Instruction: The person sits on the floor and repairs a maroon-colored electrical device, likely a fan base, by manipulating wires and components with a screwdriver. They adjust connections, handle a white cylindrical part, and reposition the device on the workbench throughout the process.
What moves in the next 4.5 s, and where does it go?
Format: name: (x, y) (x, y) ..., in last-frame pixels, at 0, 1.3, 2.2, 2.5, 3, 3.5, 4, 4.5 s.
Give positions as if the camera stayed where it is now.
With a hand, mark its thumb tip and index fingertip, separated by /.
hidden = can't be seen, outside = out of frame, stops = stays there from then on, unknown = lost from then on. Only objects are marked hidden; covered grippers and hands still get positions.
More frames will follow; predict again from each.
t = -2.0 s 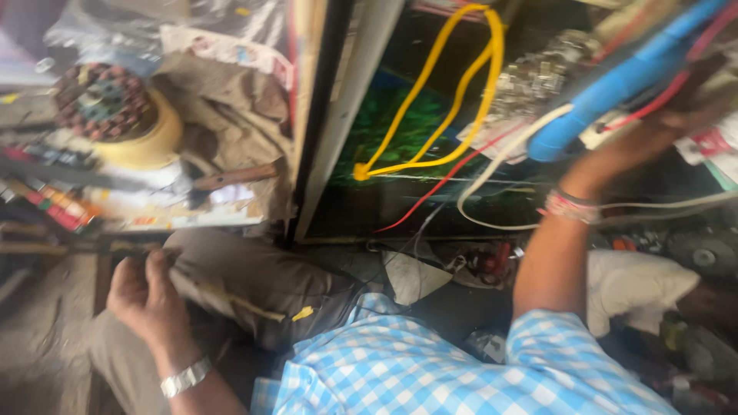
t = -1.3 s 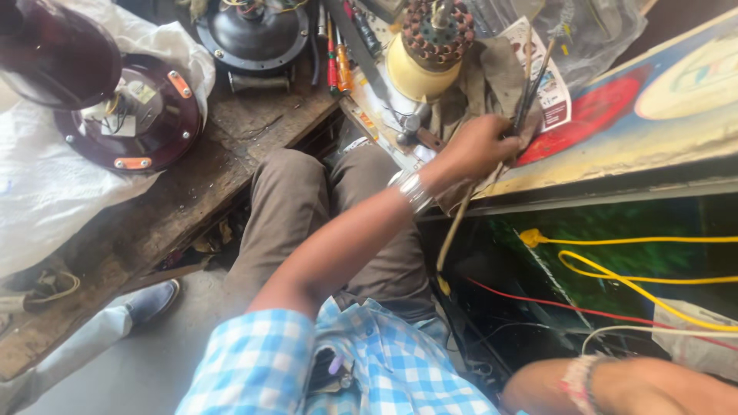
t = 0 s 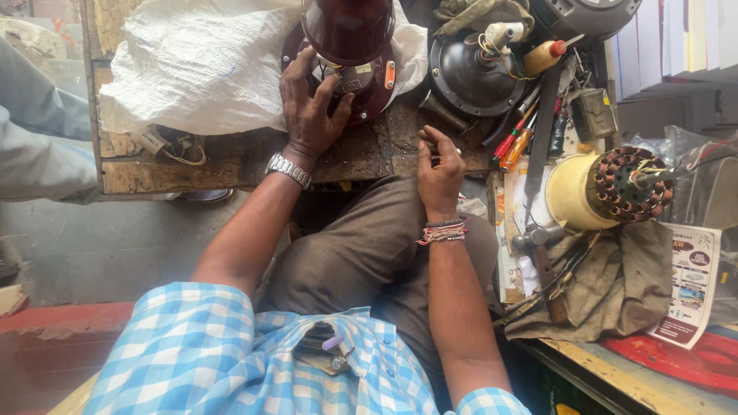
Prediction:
left hand: (354, 86)/(338, 63) (358, 86)/(330, 69) (360, 86)/(331, 71) (355, 88)/(322, 58) (356, 88)/(320, 50) (355, 90)/(319, 47) (335, 55)/(318, 66) (329, 54)/(324, 64)

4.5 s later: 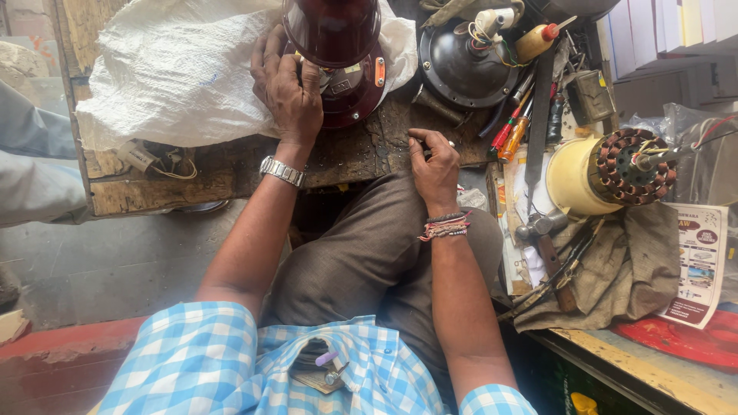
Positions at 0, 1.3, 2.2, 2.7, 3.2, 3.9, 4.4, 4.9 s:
maroon fan motor with canopy: (330, 63) (334, 62) (301, 48) (304, 52) stops
long flat metal file: (539, 122) (539, 122) (539, 122) (539, 122) (539, 122) (550, 109) (556, 109) (589, 111)
left hand: (316, 54)/(311, 64) (319, 73)/(307, 79) (284, 26)/(276, 4) (288, 42)/(306, 33) (288, 44)/(306, 27) (288, 42)/(309, 25) (295, 40)/(314, 21) (306, 39)/(326, 16)
right hand: (412, 138)/(412, 132) (413, 139)/(413, 132) (402, 137)/(404, 127) (485, 149)/(503, 141) (475, 157)/(496, 140) (523, 160)/(536, 143) (520, 153)/(526, 142) (450, 117)/(465, 109)

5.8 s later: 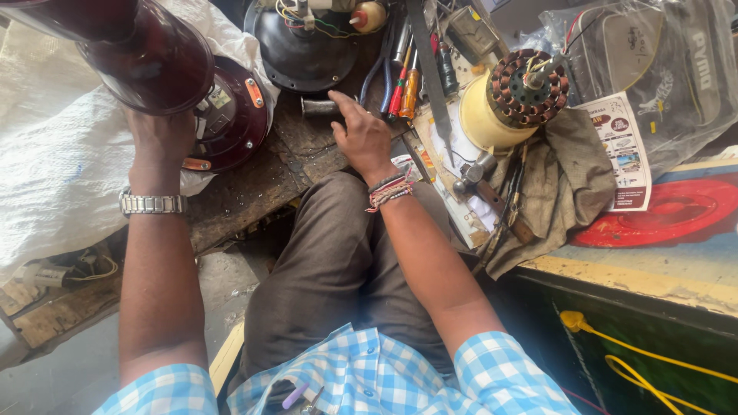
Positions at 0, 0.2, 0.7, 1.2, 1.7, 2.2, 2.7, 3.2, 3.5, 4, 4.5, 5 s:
black fan motor with wires: (304, 41) (304, 43) (301, 43) (301, 43) (301, 43) (301, 43) (301, 43) (301, 43) (301, 43) (304, 43) (343, 73) (336, 68)
short metal pipe: (326, 107) (327, 107) (321, 120) (426, 97) stops
oil bottle with red cap: (368, 17) (368, 17) (368, 17) (368, 17) (368, 17) (369, 10) (461, 9) (468, 43) (471, 59) stops
left hand: (182, 86)/(190, 61) (182, 89)/(191, 65) (166, 89)/(179, 69) (167, 91)/(170, 69) (177, 95)/(184, 74) (288, 190)/(238, 164) (299, 196)/(257, 169) (297, 193)/(266, 163) (302, 194)/(271, 162) (301, 194)/(271, 161) (306, 190)/(278, 155) (310, 191)/(280, 153)
right hand: (331, 123)/(331, 86) (333, 129)/(335, 92) (329, 133)/(326, 111) (418, 105)/(436, 94) (416, 99)/(445, 63) (364, 31)/outside (452, 15)/outside (467, 34)/(498, 5) (321, 84)/(334, 99) (336, 67)/(318, 88) (387, 98)/(378, 108) outside

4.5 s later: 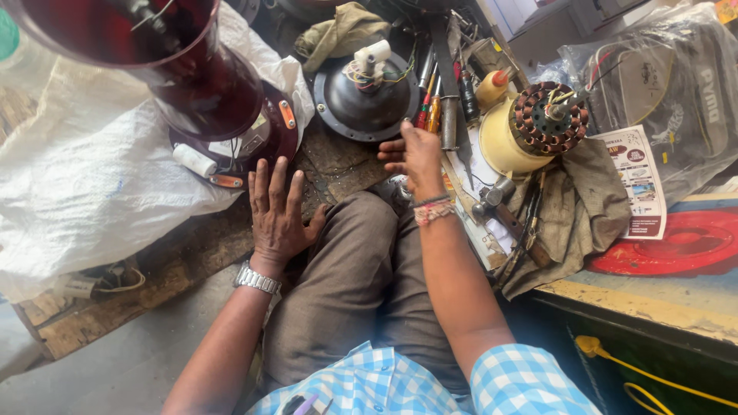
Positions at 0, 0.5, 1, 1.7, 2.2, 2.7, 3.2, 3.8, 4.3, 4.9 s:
black fan motor with wires: (366, 95) (364, 92) (364, 92) (364, 92) (364, 92) (364, 92) (365, 95) (367, 90) (355, 63) (355, 63)
small olive rag: (340, 32) (333, 32) (500, 23) (313, 250) (312, 207) stops
left hand: (321, 205)/(297, 171) (325, 206)/(300, 169) (325, 200)/(297, 165) (298, 176)/(288, 150) (302, 174)/(278, 150) (290, 188)/(270, 168) (284, 192)/(261, 177) (239, 100)/(210, 78) (218, 110)/(198, 88) (200, 104)/(181, 81)
right hand: (404, 118)/(394, 127) (345, 16)/outside (550, 27)/outside (327, 232)/(334, 226) (326, 179)/(324, 180) (405, 195)/(392, 117) (347, 153)/(352, 140) (368, 134)/(375, 120) (332, 122)/(336, 112) (330, 147)/(330, 138)

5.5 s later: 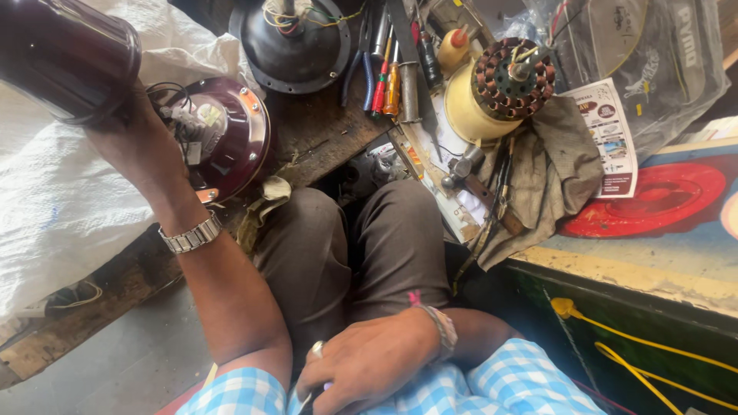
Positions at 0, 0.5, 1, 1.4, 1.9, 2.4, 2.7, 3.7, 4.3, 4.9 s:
maroon fan motor with canopy: (179, 121) (177, 124) (193, 114) (220, 107) (214, 106) (215, 110) stops
yellow tester screwdriver: hidden hidden (297, 102) (295, 88) (285, 97) (286, 103) (280, 99) (288, 100) (289, 94) (291, 93)
left hand: (130, 81)/(90, 73) (141, 77)/(127, 72) (163, 65)/(126, 59) (201, 53)/(182, 60) (199, 56)/(181, 66) (203, 56)/(186, 70) (203, 55)/(186, 72) (202, 56)/(189, 75) (208, 55)/(191, 77) (211, 55)/(189, 74)
right hand: outside/(321, 412) (334, 414)/(309, 399) (344, 113)/(335, 92) (316, 92)/(317, 78) (303, 93)/(301, 85) (299, 96)/(296, 98) (289, 105)/(282, 92) (302, 88)/(297, 94) (297, 91)/(297, 70) (302, 86)/(299, 83)

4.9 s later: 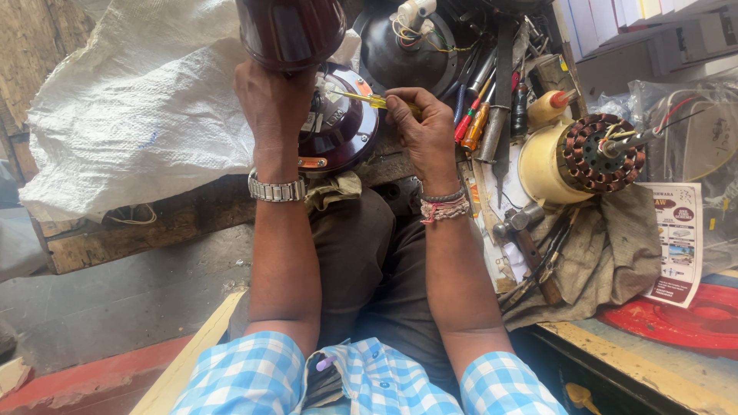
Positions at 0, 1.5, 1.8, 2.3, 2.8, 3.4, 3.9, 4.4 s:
yellow tester screwdriver: (375, 101) (375, 108) (368, 112) (364, 109) (376, 103) (370, 102) (408, 128) (371, 116)
left hand: (318, 48)/(294, 58) (323, 53)/(307, 66) (316, 57)/(302, 66) (316, 57)/(297, 63) (319, 52)/(303, 65) (319, 55)/(299, 65) (310, 46)/(293, 57) (319, 52)/(300, 66)
right hand: (388, 99)/(385, 94) (385, 110)/(384, 101) (379, 105)/(376, 114) (379, 102)/(376, 103) (382, 102)/(388, 81) (384, 108)/(383, 90) (418, 130)/(412, 116) (353, 122)/(367, 121)

